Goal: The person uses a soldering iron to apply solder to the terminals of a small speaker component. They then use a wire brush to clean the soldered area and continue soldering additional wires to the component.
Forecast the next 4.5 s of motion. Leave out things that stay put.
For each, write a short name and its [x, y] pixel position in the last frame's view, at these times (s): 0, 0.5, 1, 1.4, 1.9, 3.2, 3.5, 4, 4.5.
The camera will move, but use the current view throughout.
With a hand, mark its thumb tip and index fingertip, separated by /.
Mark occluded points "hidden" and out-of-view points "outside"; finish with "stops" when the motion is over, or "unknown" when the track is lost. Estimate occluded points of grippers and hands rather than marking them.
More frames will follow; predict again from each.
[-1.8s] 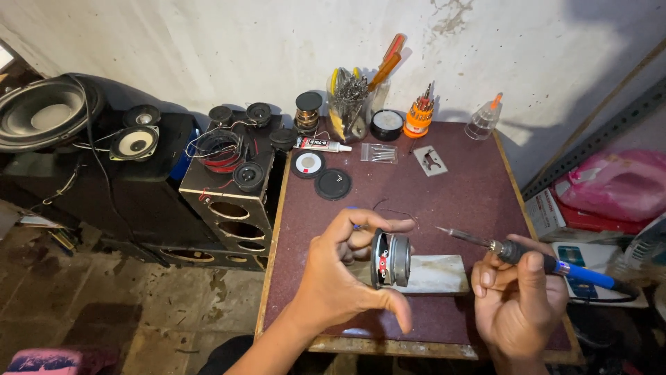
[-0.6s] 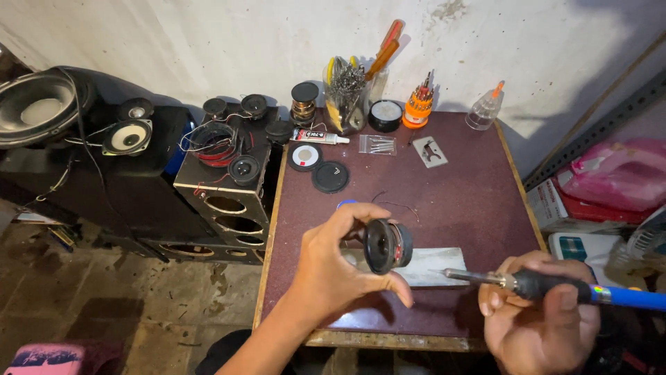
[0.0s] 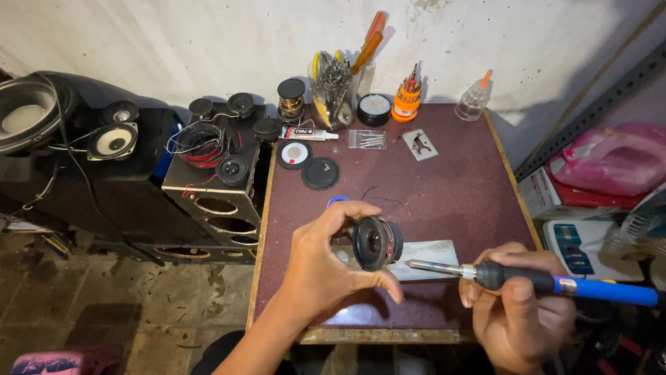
small round speaker driver: [378, 243] [378, 242] [378, 243] [379, 244] [382, 248] [380, 260] [374, 252] [377, 258] [374, 253]
blue-handled soldering iron: [541, 281] [535, 280] [532, 279] [530, 276] [536, 275] [499, 237] [495, 226] [493, 226] [489, 229]
left hand: [406, 297]/[375, 215] [406, 296]/[375, 217] [405, 295]/[376, 216] [406, 296]/[378, 218] [407, 301]/[386, 225] [386, 302]/[396, 240] [380, 296]/[389, 233] [382, 299]/[402, 228] [381, 295]/[396, 231]
right hand: [515, 285]/[503, 263] [511, 283]/[499, 263] [509, 282]/[495, 261] [506, 279]/[495, 260] [512, 279]/[498, 259] [489, 232]/[473, 240] [482, 221]/[466, 224] [479, 219]/[461, 225] [473, 223]/[457, 229]

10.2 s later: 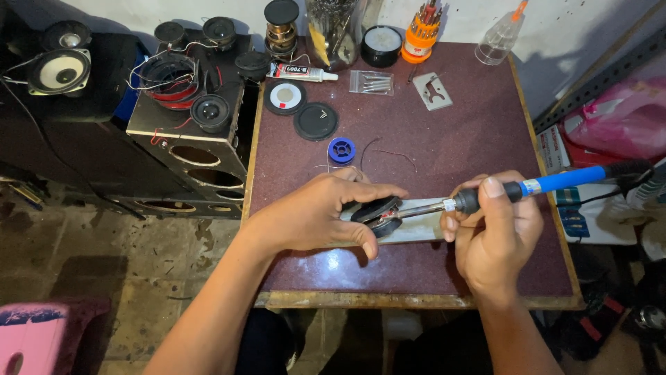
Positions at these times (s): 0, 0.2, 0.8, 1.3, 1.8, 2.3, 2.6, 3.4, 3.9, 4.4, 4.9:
small round speaker driver: [378, 216] [379, 215] [379, 215] [379, 215] [378, 216] [379, 217] [378, 217] [379, 217] [379, 217] [379, 217] [376, 230]
blue-handled soldering iron: [508, 191] [506, 190] [508, 191] [506, 190] [508, 190] [505, 191] [506, 190] [504, 190] [506, 190] [504, 190] [519, 140]
left hand: [384, 263]/[409, 190] [384, 263]/[408, 191] [383, 263]/[406, 192] [383, 264]/[407, 192] [384, 263]/[407, 191] [383, 263]/[407, 191] [385, 262]/[407, 191] [386, 262]/[409, 190] [385, 263]/[410, 189] [382, 264]/[407, 191] [380, 261]/[406, 220]
right hand: [489, 183]/[471, 187] [486, 183]/[470, 189] [488, 182]/[471, 189] [486, 184]/[469, 190] [489, 181]/[473, 187] [486, 183]/[468, 188] [488, 182]/[471, 188] [485, 184]/[468, 190] [488, 182]/[469, 187] [483, 183]/[467, 189] [523, 126]/[496, 111]

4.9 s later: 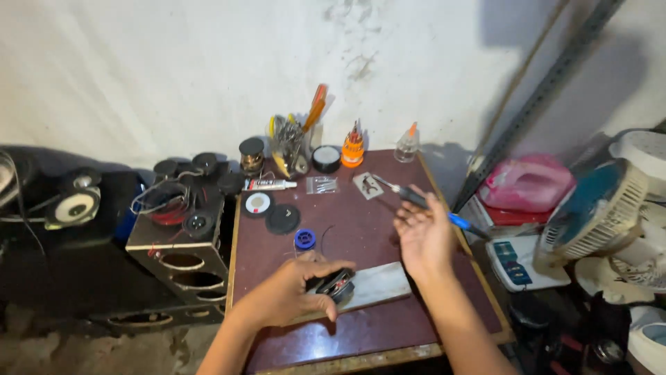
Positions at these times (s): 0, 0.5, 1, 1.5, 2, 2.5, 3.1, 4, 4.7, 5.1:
small round speaker driver: [336, 285] [342, 284] [342, 279] [340, 281] [337, 281] [339, 281] [339, 269] [330, 261] stops
blue-handled soldering iron: [432, 205] [414, 195] [414, 196] [413, 193] hidden hidden hidden [403, 193] stops
steel wool scrubber ball: [289, 134] [289, 134] [289, 134] [289, 134] [291, 129] [300, 118] [403, 148] [357, 286] [412, 239] [355, 290]
left hand: [342, 309]/[357, 274] [349, 312]/[363, 268] [349, 315]/[358, 260] [344, 316]/[356, 260] [344, 310]/[359, 262] [343, 309]/[358, 262] [345, 318]/[349, 243] [348, 302]/[340, 243] stops
right hand: [430, 196]/[413, 187] [414, 186]/[410, 184] [421, 190]/[409, 198] [429, 174]/[434, 185] [299, 133]/[292, 111] [304, 121]/[295, 121] [412, 123]/[400, 131] [341, 288]/[330, 270] [395, 244]/[393, 214] [336, 284]/[328, 271]

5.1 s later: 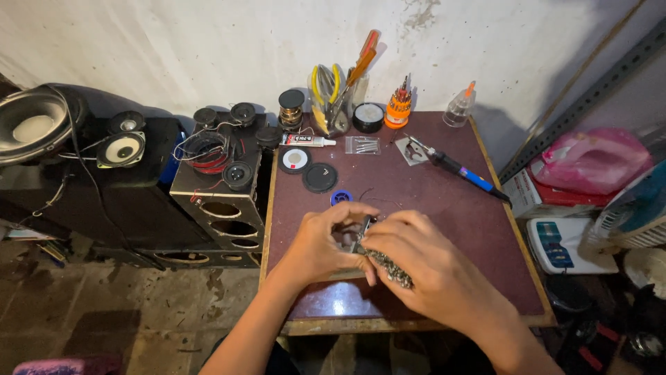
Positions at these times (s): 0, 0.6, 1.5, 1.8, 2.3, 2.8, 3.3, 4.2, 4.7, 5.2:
small round speaker driver: [364, 235] [370, 236] [370, 238] [372, 241] [374, 244] [372, 245] [374, 242] [370, 240] [366, 235] [366, 242]
steel wool scrubber ball: [389, 267] [439, 221] [450, 246] [486, 234] [429, 259] [424, 263] [418, 248] [388, 95] [337, 90] [329, 86]
left hand: [380, 275]/[376, 216] [383, 280]/[376, 215] [381, 278]/[374, 217] [386, 284]/[374, 221] [385, 289]/[377, 225] [386, 289]/[375, 226] [388, 284]/[385, 223] [382, 278]/[381, 212] [378, 273]/[379, 213] [377, 280]/[378, 214]
right hand: [371, 259]/[364, 246] [423, 225]/[421, 193] [425, 248]/[420, 221] [461, 221]/[455, 217] [392, 251]/[389, 232] [387, 255]/[385, 236] [381, 247]/[392, 235] [367, 85]/[388, 74] [323, 101]/[320, 73] [382, 248]/[362, 213]

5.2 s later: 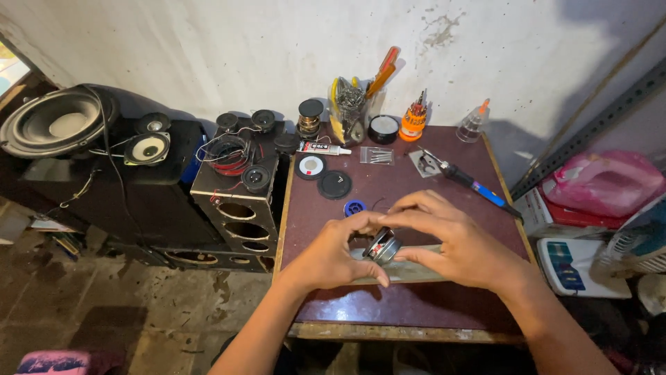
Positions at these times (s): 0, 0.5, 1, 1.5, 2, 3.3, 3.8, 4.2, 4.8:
small round speaker driver: [382, 247] [385, 248] [386, 236] [395, 236] [397, 237] [380, 237] [380, 243] stops
left hand: [390, 285]/[394, 221] [392, 285]/[398, 221] [395, 261]/[400, 209] [382, 247]/[389, 223] [387, 247]/[394, 226] [379, 250]/[383, 219] [348, 229]/[374, 204] [338, 217]/[354, 192] [347, 225]/[337, 161]
right hand: [397, 254]/[379, 219] [399, 256]/[384, 231] [397, 246]/[393, 221] [398, 247]/[400, 226] [403, 244]/[399, 221] unknown

